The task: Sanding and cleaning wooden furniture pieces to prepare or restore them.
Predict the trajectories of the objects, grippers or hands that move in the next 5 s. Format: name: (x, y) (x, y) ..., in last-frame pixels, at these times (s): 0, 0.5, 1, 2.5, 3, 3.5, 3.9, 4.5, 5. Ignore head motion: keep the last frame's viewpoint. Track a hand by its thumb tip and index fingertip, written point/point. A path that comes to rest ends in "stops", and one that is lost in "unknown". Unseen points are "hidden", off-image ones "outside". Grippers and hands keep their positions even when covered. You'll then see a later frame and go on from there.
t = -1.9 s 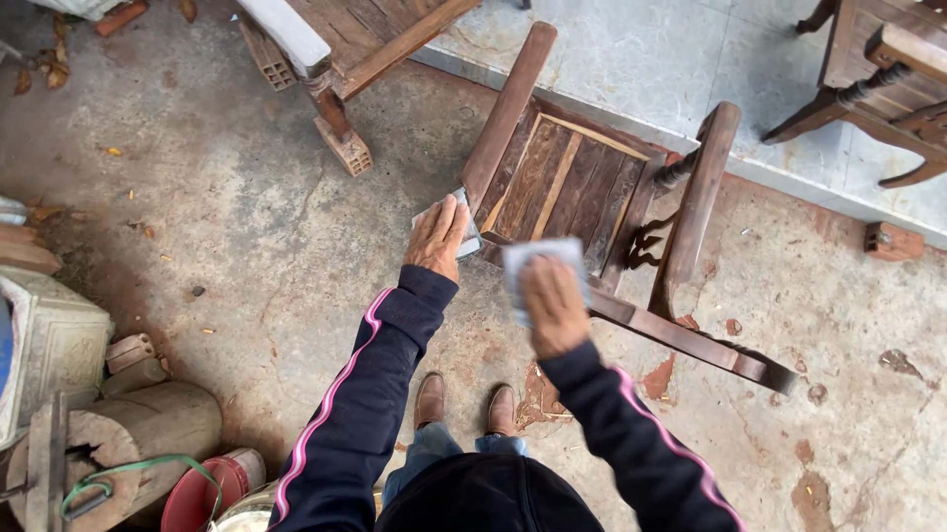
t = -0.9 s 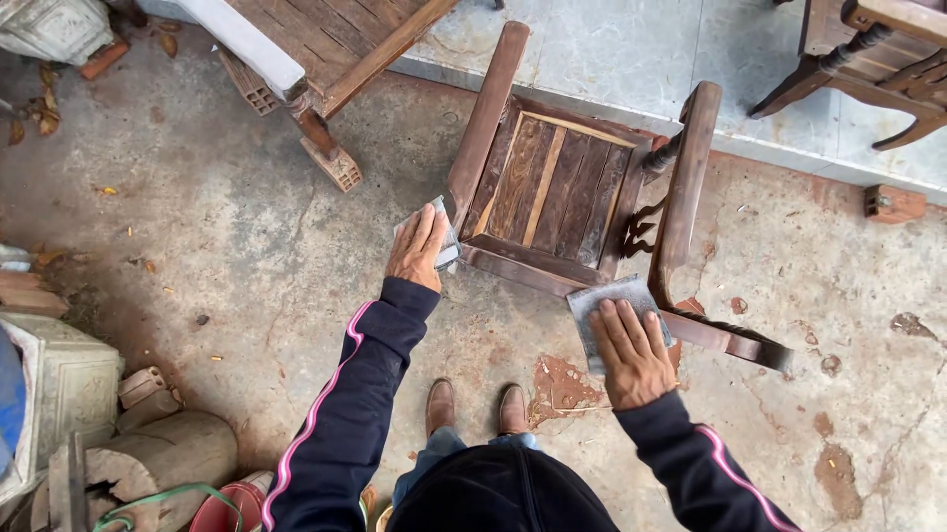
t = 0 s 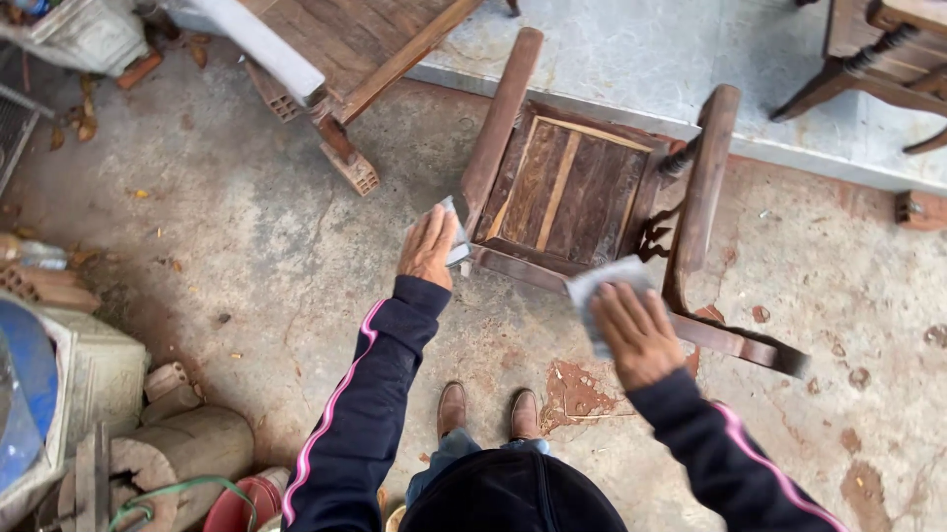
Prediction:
gray sandpaper sheet: (442, 233) (441, 225) (439, 223) (435, 224) (429, 233) (500, 271) (529, 286) (532, 290) (538, 271)
gray sandpaper sheet: (616, 303) (511, 269) (498, 258) (590, 299) (615, 315) (614, 308) (634, 308) (611, 314) (611, 286)
left hand: (438, 253)/(448, 211) (440, 243)/(451, 201) (441, 241)/(449, 200) (432, 246)/(445, 205) (428, 256)/(440, 211) (502, 301)/(524, 257) (528, 312)/(554, 277) (534, 317)/(566, 283) (537, 311)/(570, 268)
right hand: (612, 327)/(586, 291) (492, 296)/(492, 263) (483, 284)/(481, 251) (576, 316)/(562, 286) (601, 335)/(586, 299) (594, 329)/(594, 290) (610, 330)/(612, 291) (595, 339)/(598, 293) (595, 326)/(596, 275)

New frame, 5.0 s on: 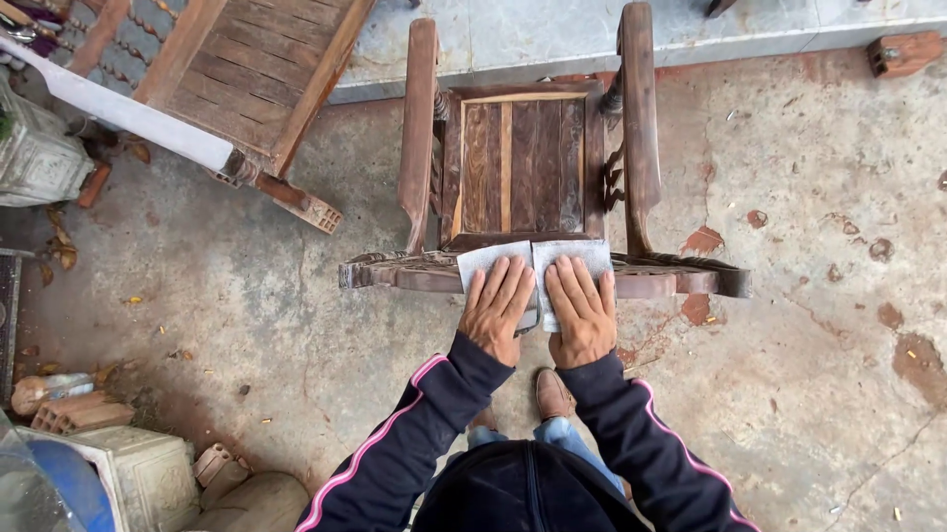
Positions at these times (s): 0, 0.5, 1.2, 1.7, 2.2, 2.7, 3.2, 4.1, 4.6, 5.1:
gray sandpaper sheet: (499, 282) (446, 276) (443, 276) (450, 277) (444, 274) (448, 277) (446, 277) (469, 284) (356, 223) (372, 212)
gray sandpaper sheet: (573, 281) (601, 284) (577, 278) (614, 284) (653, 272) (580, 285) (571, 286) (691, 275) (534, 263) (468, 235)
left hand: (509, 322)/(528, 272) (453, 311)/(474, 268) (455, 308)/(470, 267) (462, 312)/(477, 268) (457, 311)/(473, 266) (461, 309)/(475, 267) (461, 310)/(475, 266) (488, 309)/(497, 271) (373, 238)/(357, 207) (386, 232)/(378, 188)
right hand: (569, 325)/(553, 274) (591, 313)/(569, 274) (585, 303)/(577, 264) (605, 306)/(596, 275) (625, 302)/(625, 265) (595, 315)/(595, 269) (592, 313)/(585, 275) (671, 284)/(679, 270) (538, 287)/(505, 261) (472, 257)/(441, 238)

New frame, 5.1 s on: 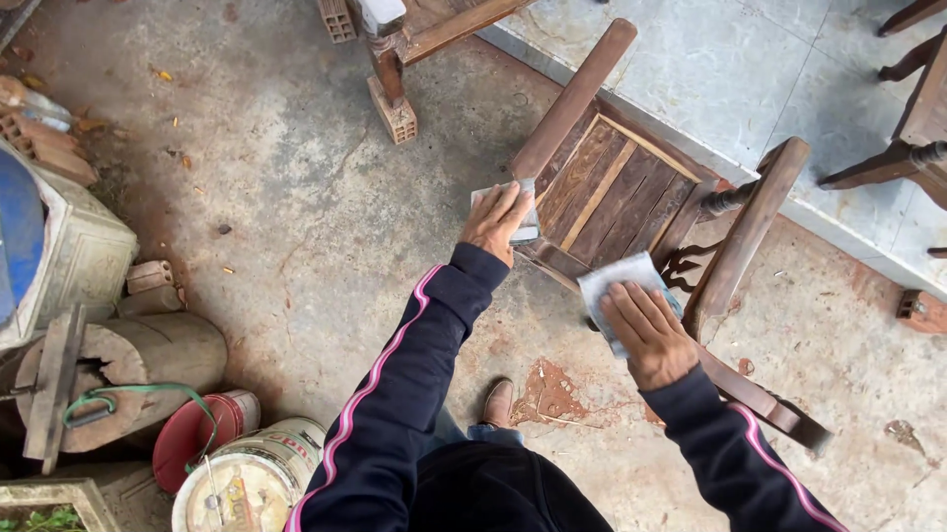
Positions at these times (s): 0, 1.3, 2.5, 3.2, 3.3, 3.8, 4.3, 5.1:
gray sandpaper sheet: (630, 301) (580, 276) (591, 267) (585, 267) (624, 302) (591, 273) (594, 271) (654, 313)
right hand: (621, 322)/(600, 292) (579, 309)/(563, 280) (588, 295)/(569, 260) (575, 294)/(564, 261) (614, 323)/(604, 290) (584, 301)/(571, 267) (595, 296)/(580, 261) (640, 332)/(623, 300)

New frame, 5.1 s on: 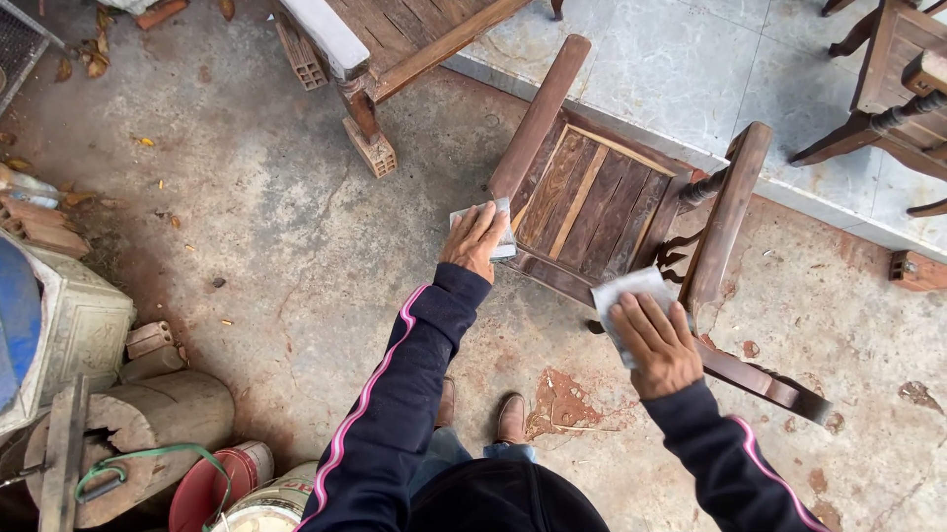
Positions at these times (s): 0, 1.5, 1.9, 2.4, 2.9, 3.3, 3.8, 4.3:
gray sandpaper sheet: (638, 312) (553, 280) (547, 271) (548, 287) (570, 302) (581, 293) (581, 302) (568, 288)
right hand: (627, 331)/(607, 301) (542, 311)/(528, 275) (529, 307)/(519, 272) (534, 321)/(521, 284) (554, 326)/(541, 294) (579, 308)/(558, 278) (577, 328)/(560, 296) (565, 318)/(549, 283)

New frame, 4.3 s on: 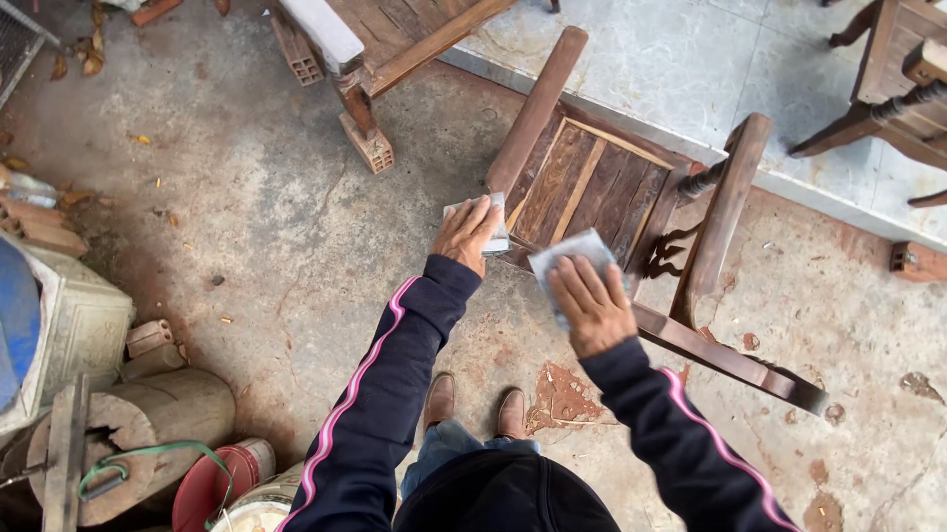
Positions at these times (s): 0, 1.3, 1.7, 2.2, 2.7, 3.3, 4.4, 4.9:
gray sandpaper sheet: (478, 223) (475, 224) (478, 225) (491, 224) (505, 222) (503, 265) (494, 271) (510, 242)
gray sandpaper sheet: (577, 275) (668, 317) (690, 321) (643, 297) (598, 279) (692, 327) (671, 315) (676, 313)
left hand: (480, 246)/(497, 205) (477, 250)/(492, 206) (483, 250)/(496, 205) (492, 248)/(511, 204) (502, 239)/(522, 202) (516, 283)/(529, 250) (506, 288)/(519, 266) (522, 265)/(537, 247)
right hand: (576, 306)/(558, 271) (647, 336)/(636, 299) (660, 333)/(654, 298) (629, 313)/(618, 282) (574, 306)/(567, 270) (685, 355)/(671, 314) (669, 342)/(659, 303) (669, 326)/(665, 299)

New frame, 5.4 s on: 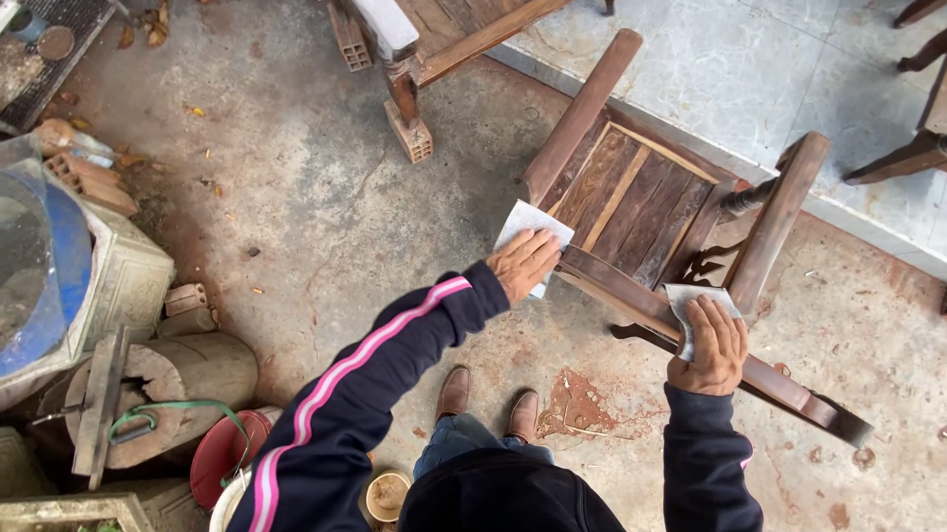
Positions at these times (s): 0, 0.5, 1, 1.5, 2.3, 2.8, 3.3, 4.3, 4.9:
gray sandpaper sheet: (533, 245) (529, 239) (481, 194) (497, 193) (510, 192) (516, 203) (523, 213) stops
gray sandpaper sheet: (701, 318) (702, 315) (664, 304) (575, 255) (554, 243) (565, 221) (568, 257) (563, 257) (563, 262)
left hand: (536, 275)/(555, 256) (544, 259)/(559, 236) (503, 219)/(514, 200) (500, 195)/(508, 180) (516, 189)/(523, 176) (524, 202)/(532, 190) (526, 214)/(537, 199) stops
right hand: (689, 327)/(692, 301) (692, 329)/(695, 304) (661, 311)/(660, 288) (555, 277)/(548, 248) (535, 261)/(535, 229) (541, 240)/(542, 206) (545, 267)/(550, 232) (540, 259)/(548, 227) (544, 267)/(548, 235)

